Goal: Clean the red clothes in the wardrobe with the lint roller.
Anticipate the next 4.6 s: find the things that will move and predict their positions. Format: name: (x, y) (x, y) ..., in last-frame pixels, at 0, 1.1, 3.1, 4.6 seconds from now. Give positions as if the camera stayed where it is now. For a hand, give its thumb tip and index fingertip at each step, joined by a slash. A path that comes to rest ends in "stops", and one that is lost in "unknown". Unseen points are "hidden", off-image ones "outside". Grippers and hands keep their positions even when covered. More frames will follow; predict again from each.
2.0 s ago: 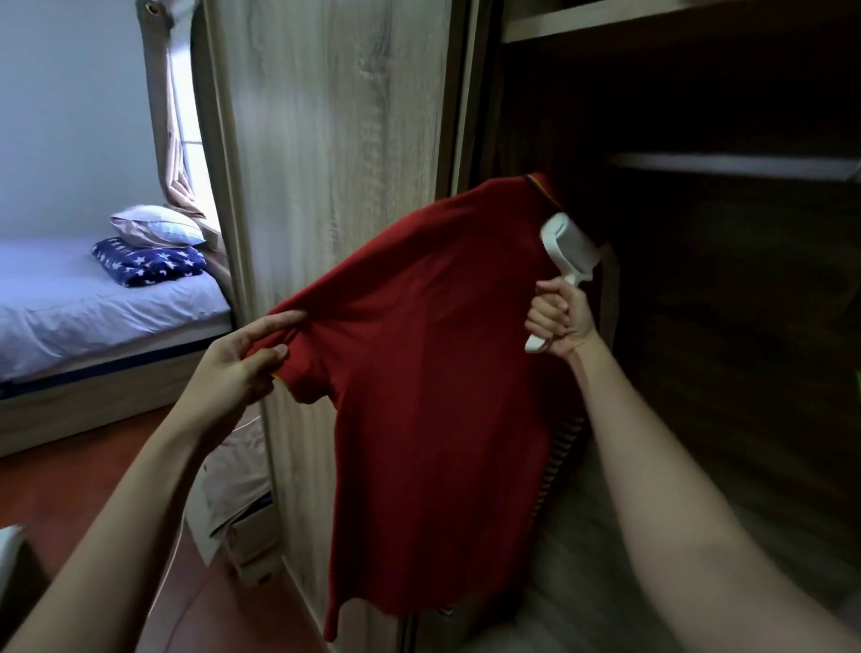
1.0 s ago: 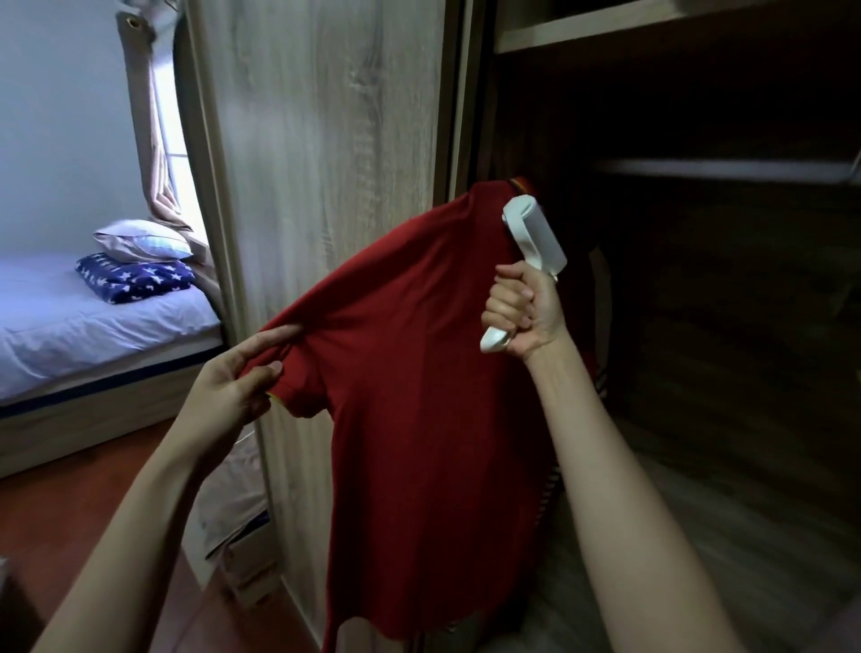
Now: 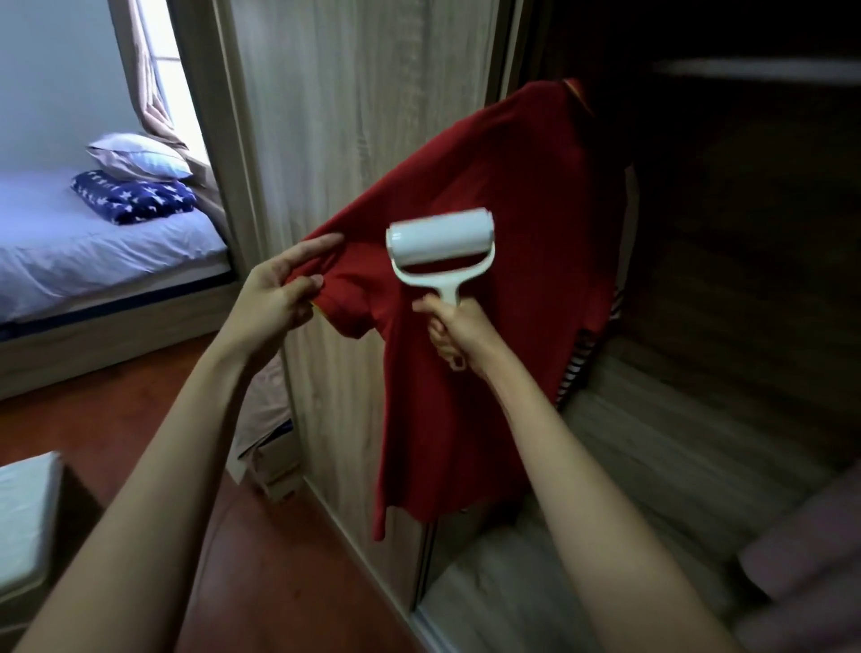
white lint roller: (443, 260) (517, 261) (522, 353) (414, 257)
red polo shirt with yellow trim: (491, 296) (472, 291) (499, 288) (490, 286)
left hand: (319, 288)/(340, 243) (327, 296)/(351, 253) (347, 313)/(364, 271) (330, 310)/(341, 261)
right hand: (417, 306)/(444, 327) (483, 303)/(521, 325) (500, 384)/(524, 398) (419, 298)/(431, 312)

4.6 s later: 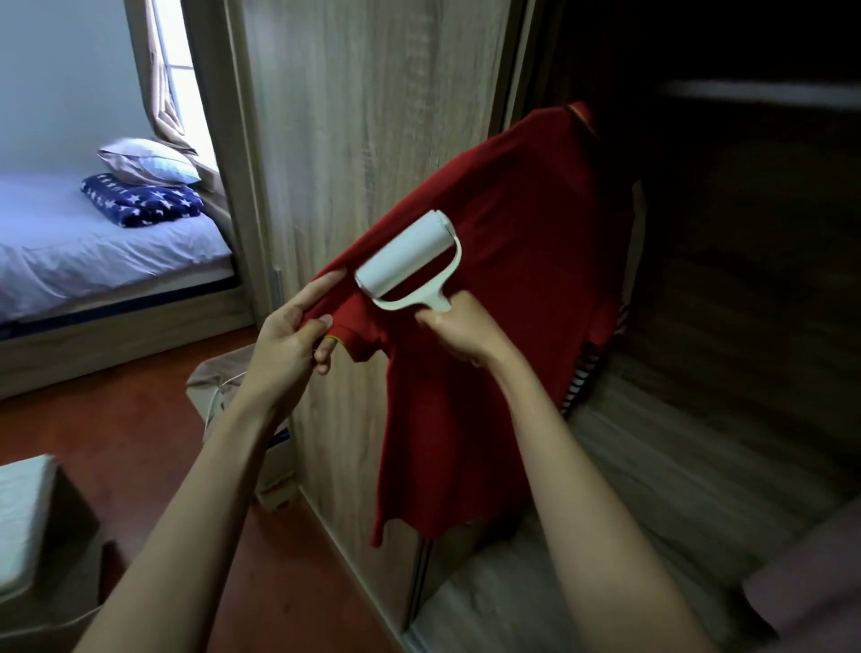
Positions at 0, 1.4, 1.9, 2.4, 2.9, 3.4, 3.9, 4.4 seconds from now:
white lint roller: (414, 272) (497, 343) (593, 506) outside hidden hidden hidden hidden
red polo shirt with yellow trim: (491, 303) (521, 297) (529, 340) stops
left hand: (327, 324)/(340, 274) (381, 386)/(400, 342) (455, 527)/(471, 490) outside unknown
right hand: (419, 314)/(430, 328) (473, 383)/(507, 402) (549, 531)/(578, 557) outside unknown

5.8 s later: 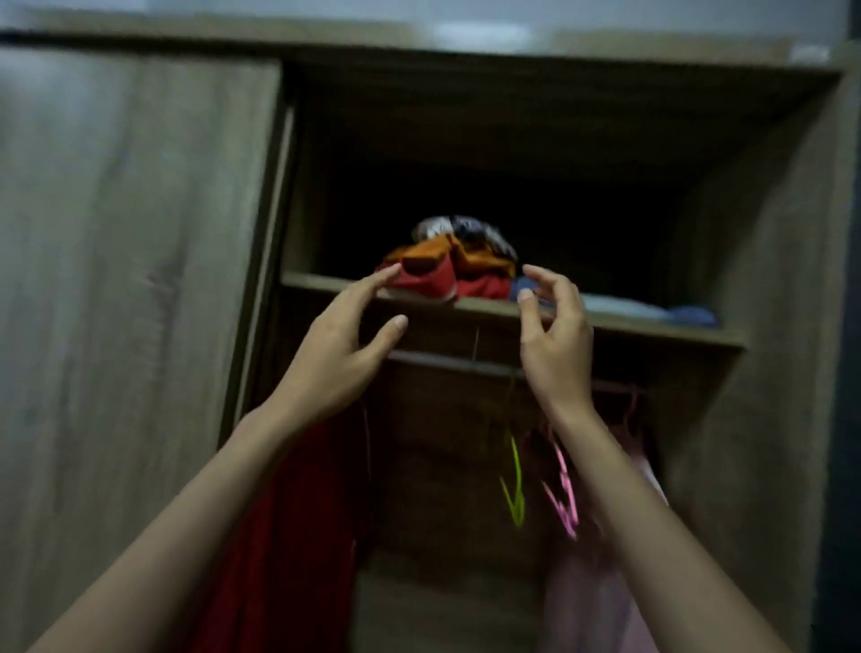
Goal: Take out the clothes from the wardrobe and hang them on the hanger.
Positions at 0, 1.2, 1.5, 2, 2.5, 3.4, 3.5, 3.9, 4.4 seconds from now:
black and white patterned garment: (464, 233) (460, 217) (449, 220) (442, 264) (585, 252) (629, 237) (618, 261) (611, 282) (621, 288)
left hand: (404, 320)/(399, 266) (447, 219)/(451, 189) (425, 210)/(424, 193) (441, 251)/(424, 200) (584, 247)/(566, 182) (626, 237)/(619, 196) (605, 253)/(598, 233) (597, 281)/(605, 252) (438, 232)/(426, 205)
right hand: (526, 293)/(523, 271) (488, 216)/(491, 201) (485, 216)/(487, 199) (454, 236)/(488, 215) (622, 231)/(634, 181) (669, 242)/(653, 221) (653, 255)/(649, 246) (649, 288)/(653, 265) (514, 239)/(512, 240)

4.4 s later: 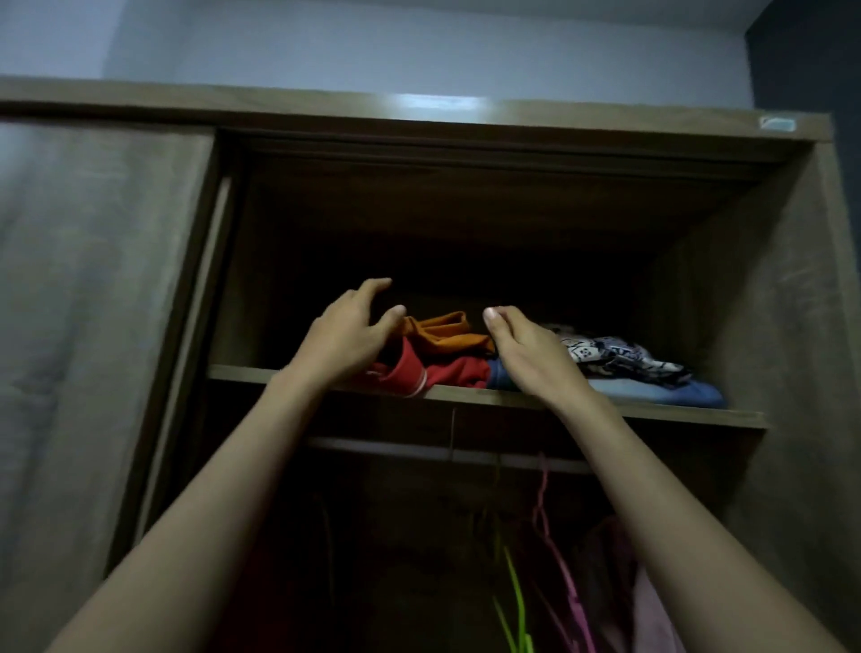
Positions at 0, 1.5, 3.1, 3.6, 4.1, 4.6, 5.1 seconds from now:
orange T-shirt: (444, 335) (399, 322) outside outside outside outside outside
left hand: (401, 307)/(386, 276) (373, 307)/(387, 283) outside outside outside outside outside
right hand: (490, 312)/(487, 312) (447, 308)/(449, 292) outside outside outside outside outside

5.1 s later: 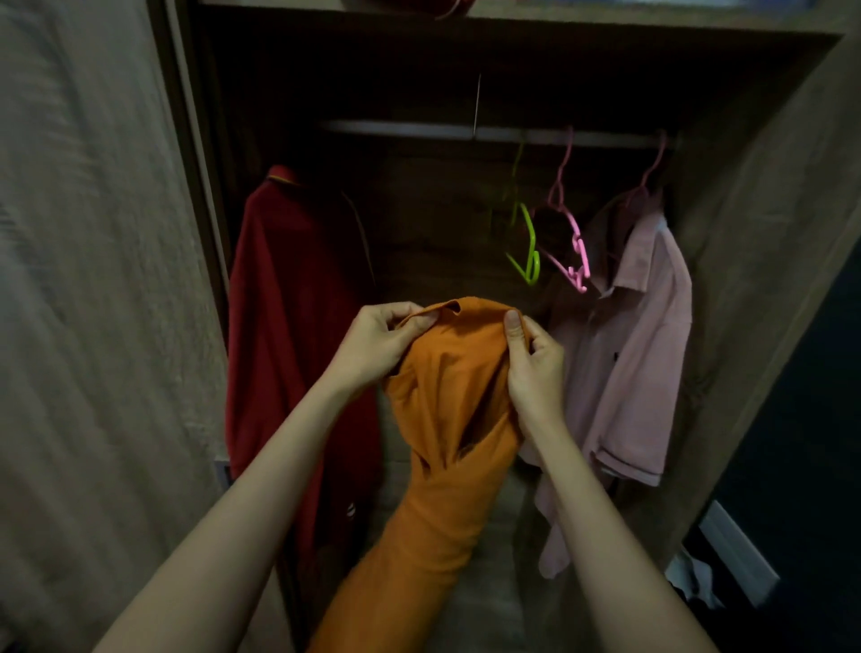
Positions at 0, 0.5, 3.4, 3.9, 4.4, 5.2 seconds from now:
orange T-shirt: (444, 458) (452, 464) hidden hidden (401, 444) (404, 449)
green plastic hanger: (523, 238) (523, 238) (507, 232) (473, 389) (449, 384) (495, 289)
left hand: (435, 313)/(440, 328) (456, 304)/(452, 331) unknown
right hand: (511, 313)/(488, 330) (496, 327)/(486, 337) (517, 229)/(506, 240) (540, 430)/(519, 439) (506, 415)/(486, 427) (437, 424)/(456, 372)

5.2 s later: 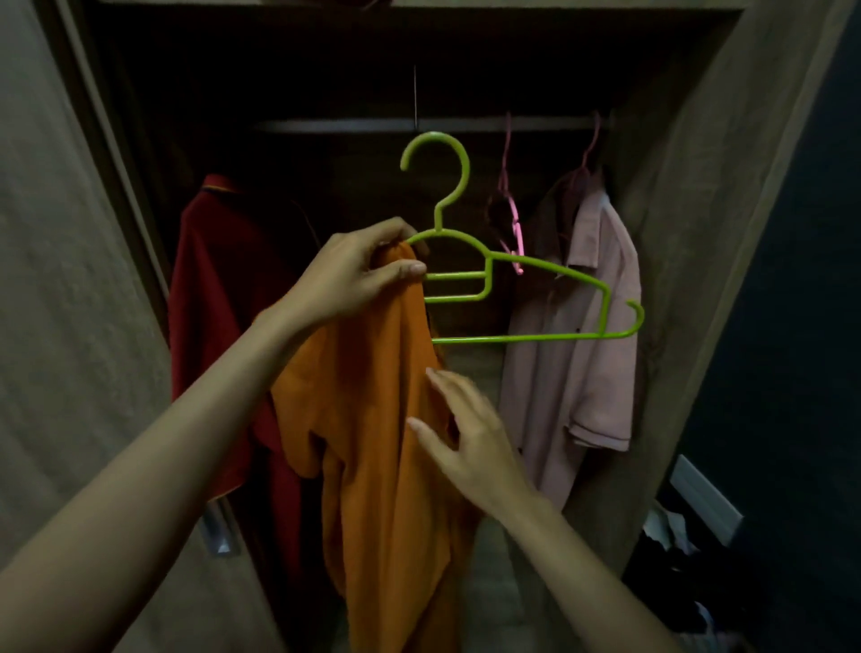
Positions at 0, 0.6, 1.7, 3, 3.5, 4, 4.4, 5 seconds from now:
orange T-shirt: (379, 451) (319, 470) (272, 510) (392, 514) (423, 471) (438, 455) (374, 402) (340, 348)
green plastic hanger: (451, 280) (392, 297) (252, 333) (380, 336) (440, 309) (446, 301) (370, 248) (333, 168)
left hand: (423, 263)/(424, 249) (357, 279)/(360, 272) (196, 303)/(206, 311) (348, 317)/(349, 327) (281, 320)/(284, 309) (287, 314)/(275, 289) (167, 251)/(76, 185) (148, 240)/(64, 178)
right hand: (410, 421)/(424, 367) (345, 430)/(359, 427) (385, 438)/(398, 433) (454, 324)/(446, 309) (539, 330)/(530, 325) (539, 325)/(531, 324) (420, 288)/(417, 279) (344, 211)/(347, 202)

